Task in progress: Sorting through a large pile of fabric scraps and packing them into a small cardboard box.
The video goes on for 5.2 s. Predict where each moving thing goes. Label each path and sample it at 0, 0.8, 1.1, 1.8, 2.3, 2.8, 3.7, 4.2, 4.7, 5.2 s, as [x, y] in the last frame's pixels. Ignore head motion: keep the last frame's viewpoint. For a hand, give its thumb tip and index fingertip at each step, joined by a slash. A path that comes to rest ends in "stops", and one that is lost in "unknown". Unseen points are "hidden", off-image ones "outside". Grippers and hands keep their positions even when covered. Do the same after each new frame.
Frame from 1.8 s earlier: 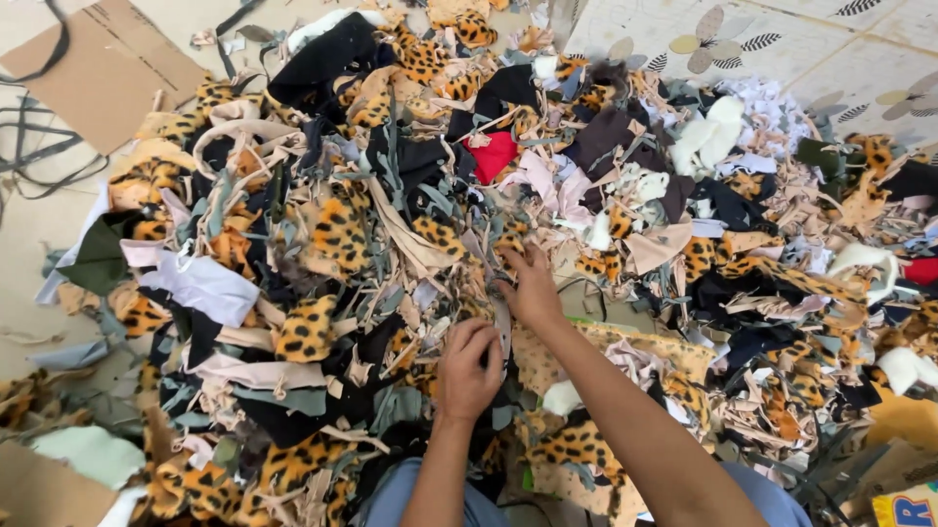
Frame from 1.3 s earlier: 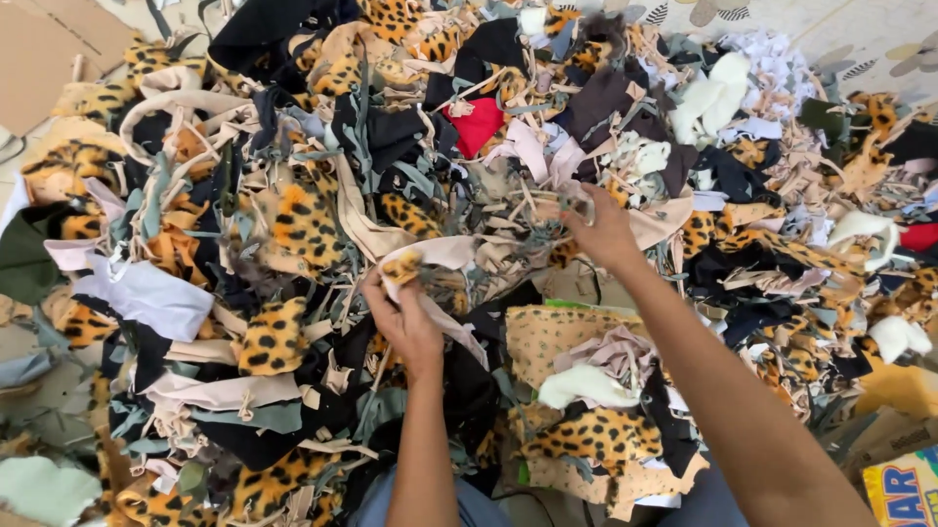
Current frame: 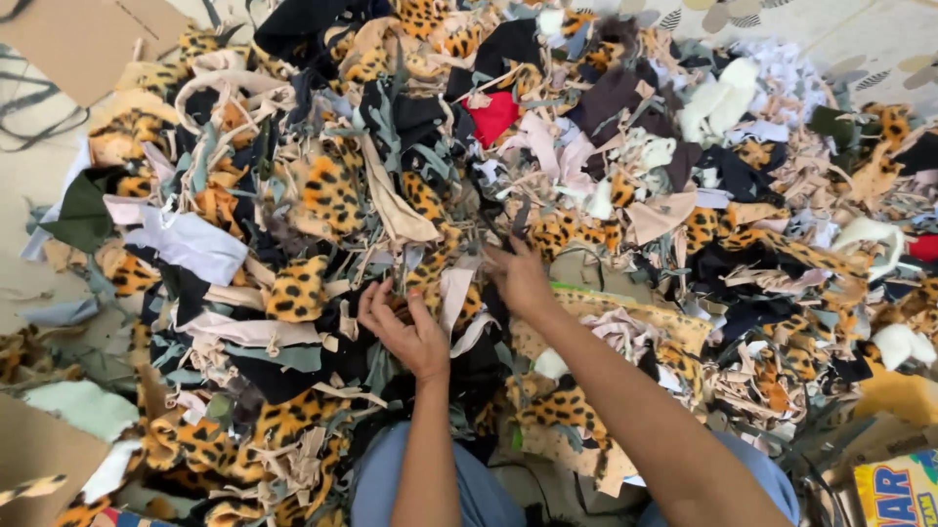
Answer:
bunch of beige fabric scraps: hidden [441, 354] [474, 423] [483, 490] [572, 479] [642, 430] [668, 458] [666, 454] [645, 447] [628, 429]
left hand: [414, 287]/[393, 281] [393, 352]/[434, 327] [430, 359]/[445, 356] [371, 331]/[384, 330] [588, 422]/[568, 421] [633, 454]/[639, 415] [663, 435]/[674, 420] [656, 456]/[644, 443] [606, 464]/[615, 476] [605, 430]/[605, 435]
right hand: [492, 273]/[482, 249] [475, 365]/[465, 334] [504, 450]/[490, 417] [513, 470]/[493, 493] [642, 513]/[609, 464] [697, 473]/[697, 428] [694, 504]/[691, 477] [695, 492]/[725, 456] [681, 494]/[719, 456] [679, 465]/[690, 456]

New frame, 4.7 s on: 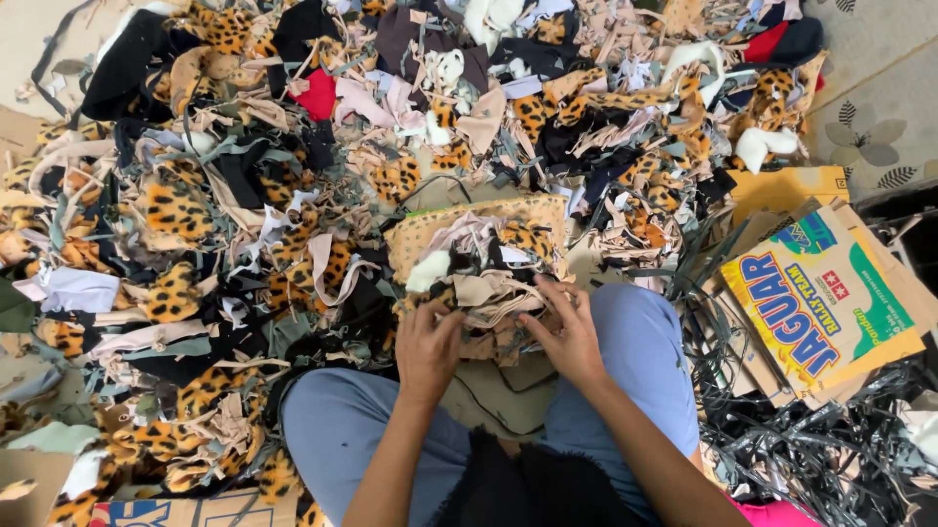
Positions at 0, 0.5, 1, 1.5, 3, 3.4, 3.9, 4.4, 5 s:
bunch of beige fabric scraps: [495, 297] [486, 291] [487, 290] [485, 281] [483, 297] [488, 292] [493, 292] [494, 291] [470, 310]
left hand: [455, 319]/[460, 323] [448, 295]/[446, 298] [471, 274]/[451, 245] [472, 264]/[453, 236] [417, 320]/[419, 300] [504, 329]/[508, 324] [517, 328]/[495, 340] [454, 306]/[458, 297] [443, 313]/[428, 277]
right hand: [524, 318]/[539, 277] [531, 301]/[536, 290] [488, 294]/[512, 245] [487, 260]/[486, 225] [526, 347]/[519, 323] [532, 329]/[524, 307] [532, 308]/[530, 291] [527, 269]/[537, 233] [471, 263]/[486, 222]

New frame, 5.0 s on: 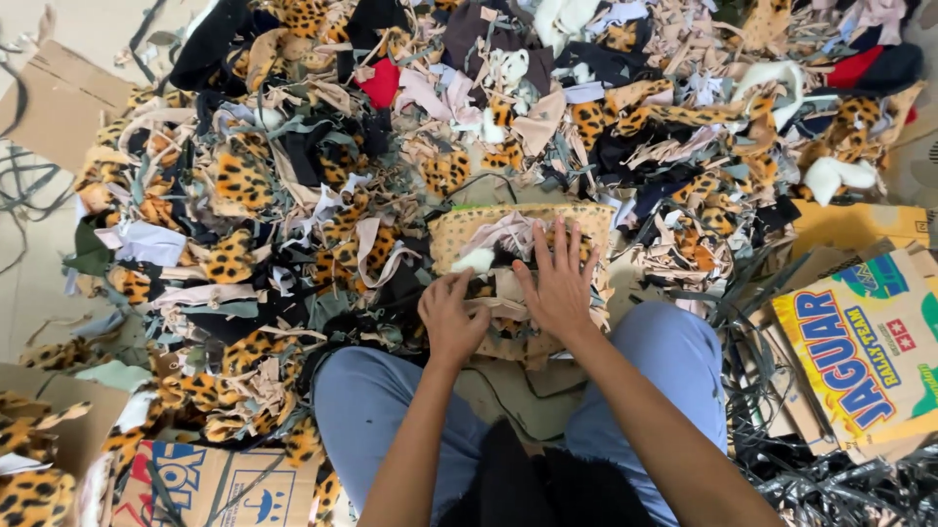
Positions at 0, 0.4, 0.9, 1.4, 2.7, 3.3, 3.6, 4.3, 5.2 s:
black fabric scrap: hidden hidden hidden hidden [180, 279] [265, 322] [265, 322] [253, 315] [452, 274]
bunch of pale pink fabric strips: [205, 296] [205, 296] [205, 296] [205, 296] hidden [208, 287] [176, 290] [215, 307] [215, 307]
left hand: [482, 308]/[471, 271] [521, 276]/[514, 244] [516, 276]/[511, 244] [510, 275]/[507, 244] [113, 271]/[130, 257] [268, 325]/[225, 298] [167, 327]/[174, 319] [184, 320]/[198, 306] [435, 286]/[436, 289]
right hand: [516, 263]/[536, 223] [524, 260]/[529, 227] [519, 260]/[521, 229] [518, 261]/[518, 230] [361, 297]/[350, 252] [355, 363]/[340, 333] [326, 352]/[308, 325] [292, 311]/[299, 296] [458, 252]/[459, 239]

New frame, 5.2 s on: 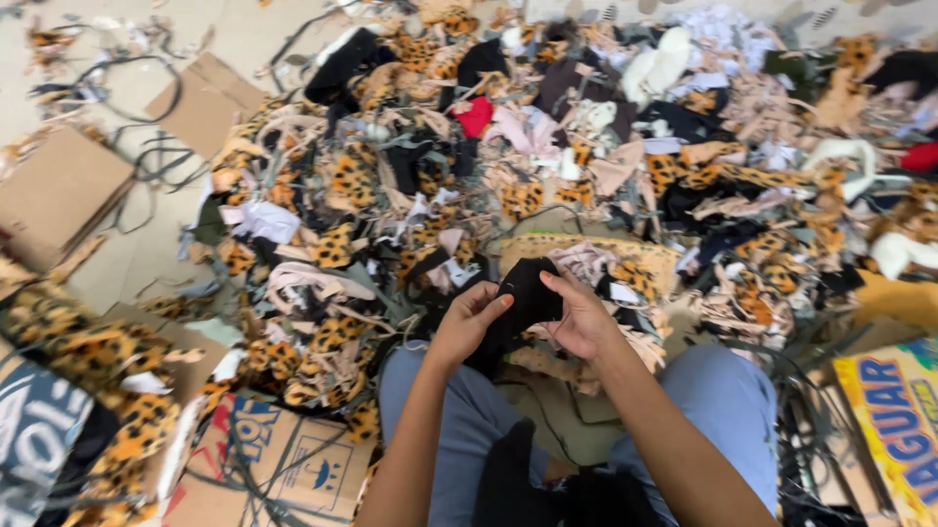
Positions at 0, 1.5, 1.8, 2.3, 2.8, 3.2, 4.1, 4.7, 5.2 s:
black fabric scrap: [525, 294] [573, 267] [581, 257] [559, 254] stops
large black fabric scrap: [343, 67] [343, 67] [343, 67] [343, 67] [343, 67] [343, 67] [323, 92] [334, 70] [412, 184]
black fabric scrap: [482, 63] [482, 63] [482, 63] [482, 63] [482, 63] [482, 63] [460, 72] [445, 107] [445, 107]
left hand: [511, 300]/[511, 304] [540, 256]/[531, 247] [572, 269]/[582, 249] [581, 302]/[585, 276] [584, 302]/[579, 277] [517, 259]/[519, 250] [300, 119]/[285, 105] [324, 101]/[324, 95] [429, 259]/[437, 232]
right hand: [539, 272]/[538, 262] [612, 265]/[617, 246] [602, 263]/[604, 236] [588, 289]/[588, 261] [587, 294]/[588, 266] [561, 280]/[565, 256] [410, 98]/[417, 89] [382, 113]/[388, 100] [415, 192]/[415, 194]

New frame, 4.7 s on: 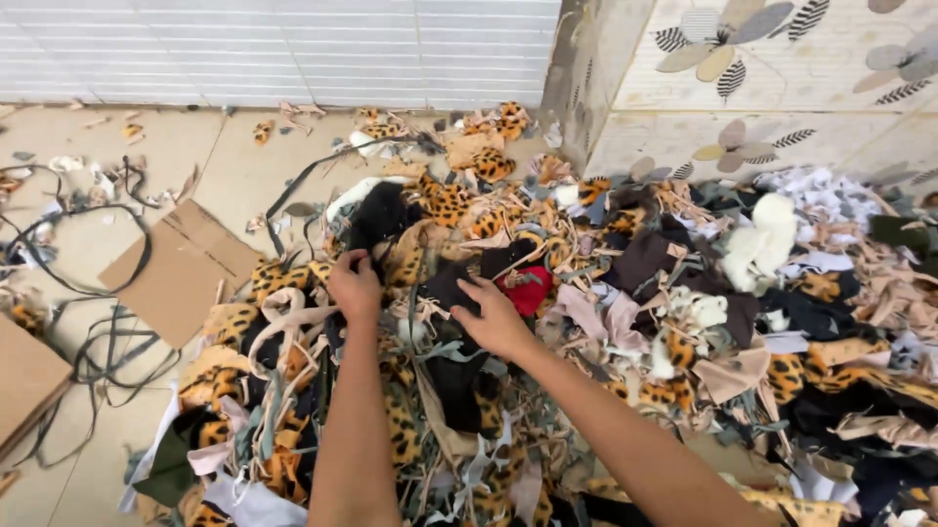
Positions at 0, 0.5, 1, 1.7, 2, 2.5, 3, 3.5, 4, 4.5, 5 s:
large black fabric scrap: [378, 220] [496, 421] outside outside stops
black fabric scrap: [506, 259] [506, 259] [506, 259] [505, 252] [468, 233] [428, 242] outside outside outside outside outside
red fabric scrap: [529, 288] [529, 288] [529, 288] [529, 288] [489, 267] [487, 285] stops
left hand: [364, 264]/[365, 257] outside outside [496, 258]/[498, 255] [449, 224]/[441, 214] [416, 241]/[407, 238] outside outside outside outside outside
right hand: [453, 306]/[457, 281] [517, 462]/[512, 455] outside [525, 272]/[505, 254] [493, 248]/[489, 240] [432, 289]/[447, 233] outside outside outside outside outside

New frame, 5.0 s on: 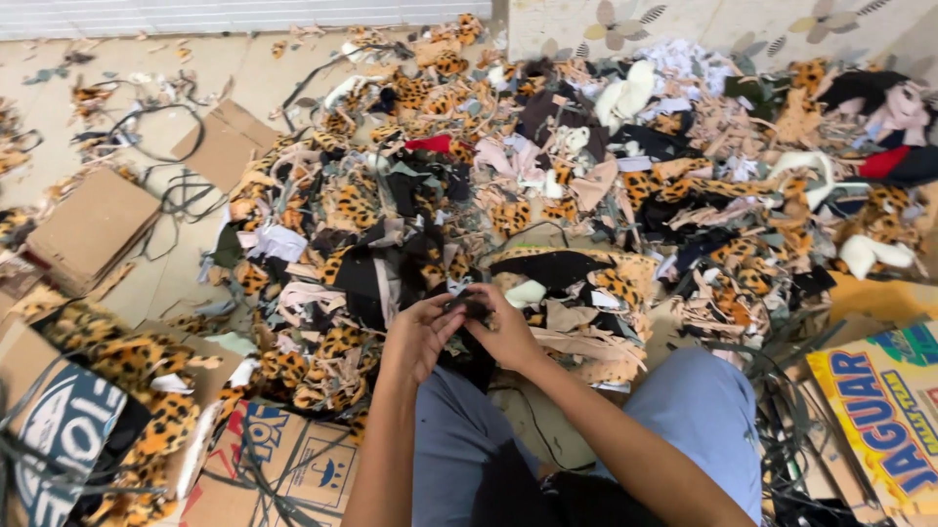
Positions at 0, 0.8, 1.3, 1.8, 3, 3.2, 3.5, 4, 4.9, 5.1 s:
black fabric scrap: [469, 307] [562, 300] [632, 259] [636, 282] [617, 280] stops
left hand: [440, 309]/[447, 294] [542, 292]/[533, 291] [600, 265]/[597, 253] [624, 314]/[625, 303] [574, 269]/[559, 267] [571, 272]/[564, 275] [577, 258]/[555, 262] [560, 263]/[555, 262] [555, 302]/[561, 290] [555, 302]/[560, 290]
right hand: [467, 325]/[466, 289] [596, 305]/[588, 291] [676, 273]/[664, 254] [669, 300]/[673, 282] [582, 295]/[601, 263] [582, 295]/[603, 263] [580, 295]/[600, 263] [580, 296]/[595, 265] [561, 307]/[558, 280] [563, 304]/[558, 279]

